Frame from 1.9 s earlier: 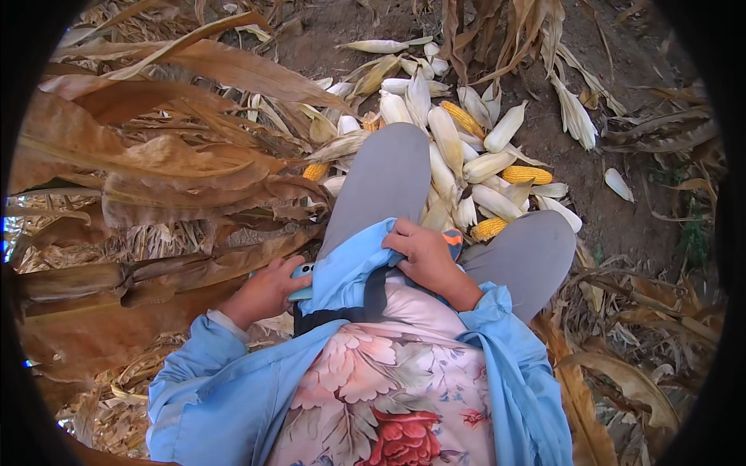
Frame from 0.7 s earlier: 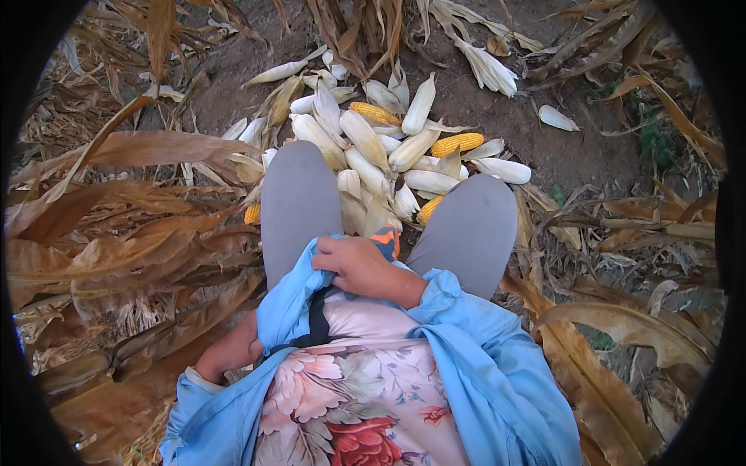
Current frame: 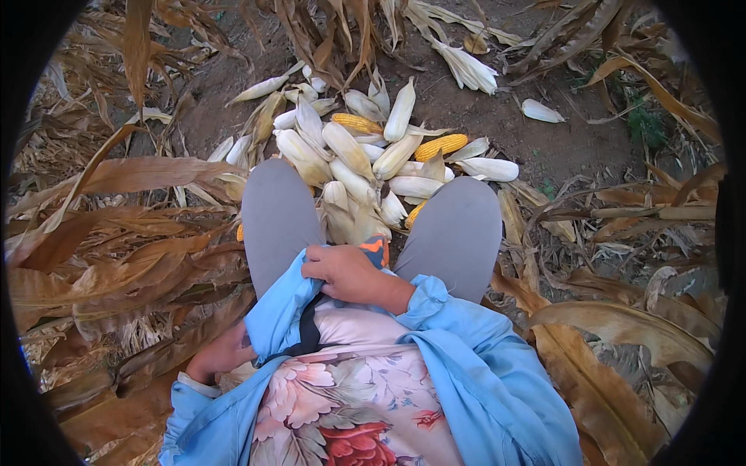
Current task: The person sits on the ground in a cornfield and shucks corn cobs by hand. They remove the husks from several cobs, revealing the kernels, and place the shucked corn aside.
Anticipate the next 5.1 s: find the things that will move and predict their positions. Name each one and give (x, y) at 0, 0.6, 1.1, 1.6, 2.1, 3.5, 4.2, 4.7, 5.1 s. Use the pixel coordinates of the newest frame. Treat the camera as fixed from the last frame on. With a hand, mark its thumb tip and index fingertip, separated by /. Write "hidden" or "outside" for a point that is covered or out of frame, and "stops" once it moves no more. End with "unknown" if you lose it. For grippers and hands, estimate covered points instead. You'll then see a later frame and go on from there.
left hand: (267, 352)/(269, 316) (265, 350)/(269, 306) (278, 324)/(281, 319) (295, 272)/(294, 250) (358, 255)/(359, 233) (321, 206)/(329, 201) (273, 203)/(281, 194) (277, 196)/(276, 188) (270, 198)/(267, 196)
right hand: (323, 285)/(317, 276) (328, 279)/(318, 270) (334, 276)/(324, 265) (344, 231)/(340, 220) (347, 215)/(351, 205) (377, 201)/(368, 202) (343, 222)/(340, 222) (371, 194)/(372, 190) (391, 188)/(398, 183)

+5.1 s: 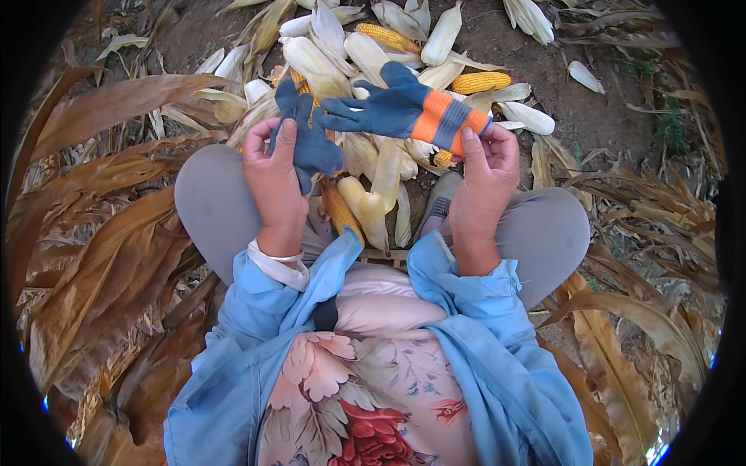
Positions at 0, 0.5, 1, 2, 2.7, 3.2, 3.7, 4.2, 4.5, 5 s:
left hand: (290, 123)/(283, 120) (361, 152)/(372, 147) (380, 157)/(382, 158) (366, 143)/(367, 150) (381, 160)/(379, 162) (394, 176)/(389, 175) (408, 214)/(401, 209) (356, 146)/(360, 149) (299, 109)/(317, 108) (294, 75)/(342, 76)
right hand: (470, 131)/(478, 126) (428, 148)/(431, 137) (394, 164)/(390, 149) (388, 163)/(390, 138) (391, 171)/(377, 157) (374, 134)/(365, 119) (351, 142)/(348, 132) (412, 85)/(398, 79) (362, 100)/(335, 88) (407, 16)/(392, 13)

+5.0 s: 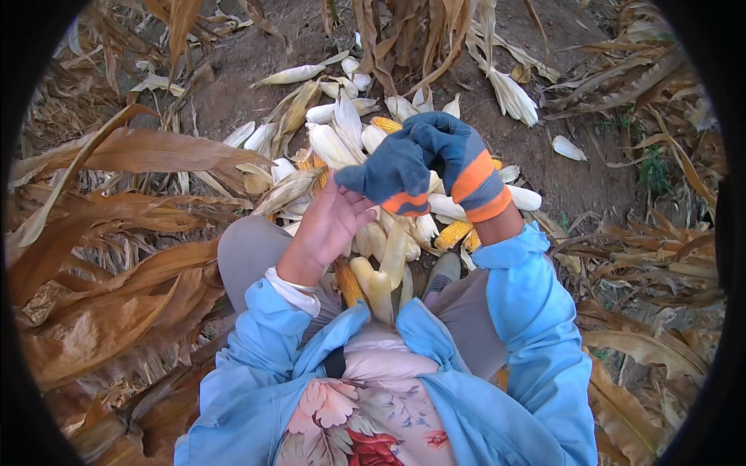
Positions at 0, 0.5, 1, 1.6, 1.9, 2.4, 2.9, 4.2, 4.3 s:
left hand: (336, 171)/(370, 174) (358, 183)/(370, 172) (343, 179)/(353, 180) (360, 194)/(349, 181) (367, 194)/(361, 183) (358, 200)/(371, 174) (378, 214)/(387, 204) (304, 152)/(320, 143) (302, 152)/(319, 141)
right hand: (421, 129)/(410, 124) (427, 124)/(426, 118) (367, 198)/(366, 179) (381, 178)/(380, 182) (385, 169)/(383, 174) (364, 203)/(366, 193) (361, 214)/(365, 208) (331, 285)/(328, 276) (330, 286)/(327, 277)

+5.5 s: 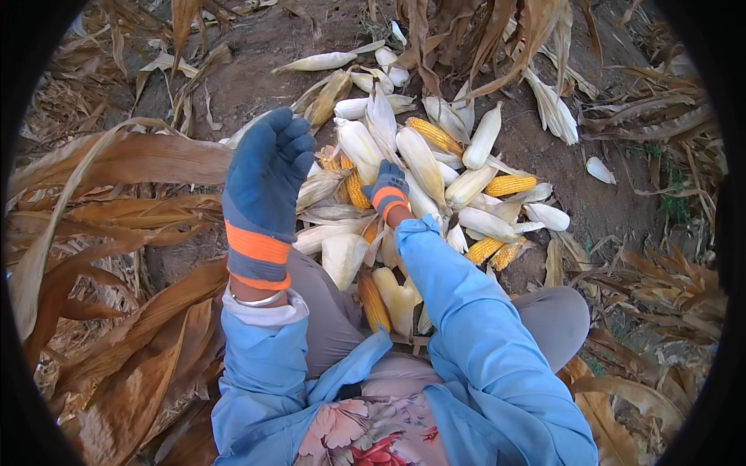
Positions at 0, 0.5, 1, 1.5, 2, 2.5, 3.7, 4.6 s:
ear of corn in pale husk: (360, 150) (359, 140) (330, 154) (348, 245) (411, 298) (422, 323) outside outside
narrow dry corn husk leaf: hidden hidden hidden (347, 99) (434, 81) (457, 99) (527, 40) (444, 156)
left hand: (259, 131)/(284, 115) (260, 127)/(283, 113) (285, 128)/(292, 125) (298, 115)/(340, 101) (353, 135)/(385, 134) (361, 140)/(391, 136) (441, 205)/(461, 212) (405, 186)/(455, 209)
right hand: (366, 190)/(384, 161) (366, 181)/(381, 157) (359, 174)/(342, 150) (391, 131)/(392, 132) (504, 79)/(514, 37) (411, 156)/(431, 113) (488, 82)/(492, 68) (450, 167)/(437, 132)

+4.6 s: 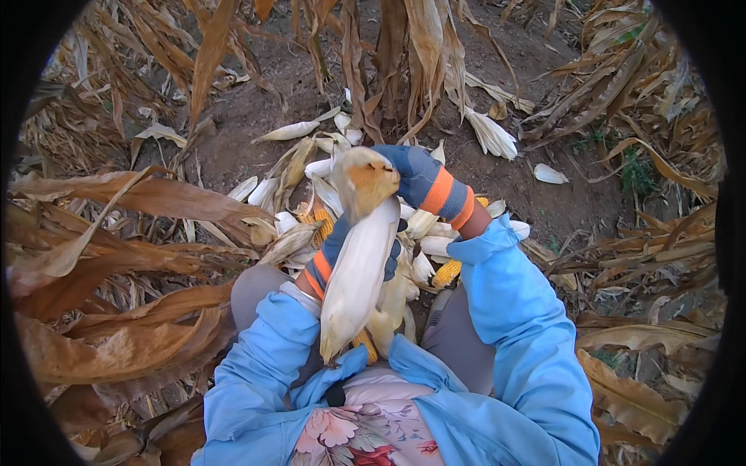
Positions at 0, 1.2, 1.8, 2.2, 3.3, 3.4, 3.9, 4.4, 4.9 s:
ear of corn in pale husk: (360, 268) (384, 258) (375, 264) (372, 270) (378, 267) (379, 266) (378, 269) (388, 269) (385, 251)
narrow dry corn husk leaf: (366, 181) (420, 77) (407, 96) (333, 160) (345, 106) (377, 78) (465, 101) (437, 83) (533, 132)
left hand: (346, 208)/(392, 224) (394, 226)/(397, 207) (378, 218)/(397, 221) (379, 221)/(400, 234) (399, 231)/(399, 208) (400, 231)/(403, 209) (371, 219)/(413, 229) (370, 219)/(403, 229) (354, 206)/(375, 200)
right hand: (371, 187)/(358, 166) (393, 131)/(389, 132) (384, 181)/(378, 157) (373, 177)/(367, 161) (378, 149)/(374, 146) (383, 140)/(381, 142) (426, 118)/(424, 136) (418, 134)/(416, 136) (534, 182)/(554, 173)

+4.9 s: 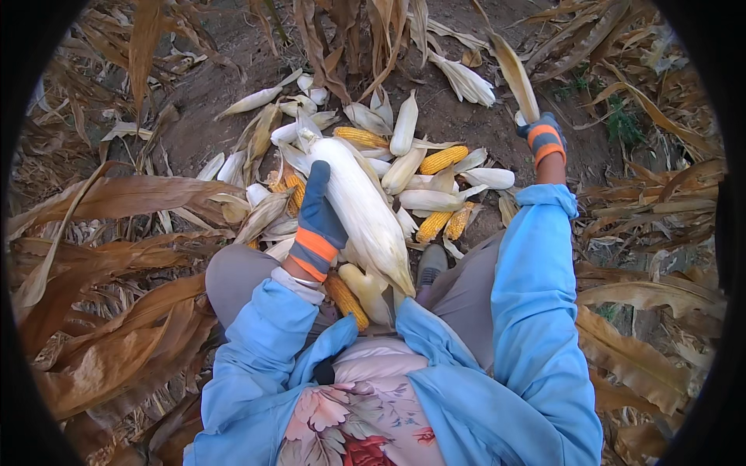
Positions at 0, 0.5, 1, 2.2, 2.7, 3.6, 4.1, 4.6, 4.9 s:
ear of corn in pale husk: (361, 211) (358, 190) (338, 178) (330, 170) (340, 191) (354, 202) (366, 217) stops
narrow dry corn husk leaf: (515, 77) (529, 160) stops
broad dry corn husk leaf: hidden hidden hidden (355, 178) (364, 147) (355, 71) (317, 132) (314, 65) (328, 42)
left hand: (322, 166)/(345, 156) (309, 166)/(327, 150) (309, 155)/(322, 146) (309, 151)/(315, 137) (295, 151)/(341, 139) (326, 159)/(371, 162) (357, 173)/(384, 174) (359, 179)/(388, 183) (346, 176)/(388, 188)
right hand: (520, 128)/(541, 119) (403, 152)/(399, 138) (356, 189)/(364, 170) (338, 163)/(334, 148) (371, 103)/(356, 102) (387, 85)/(385, 71) (355, 121)/(348, 100) (355, 103)/(352, 91) (365, 84)/(361, 76)

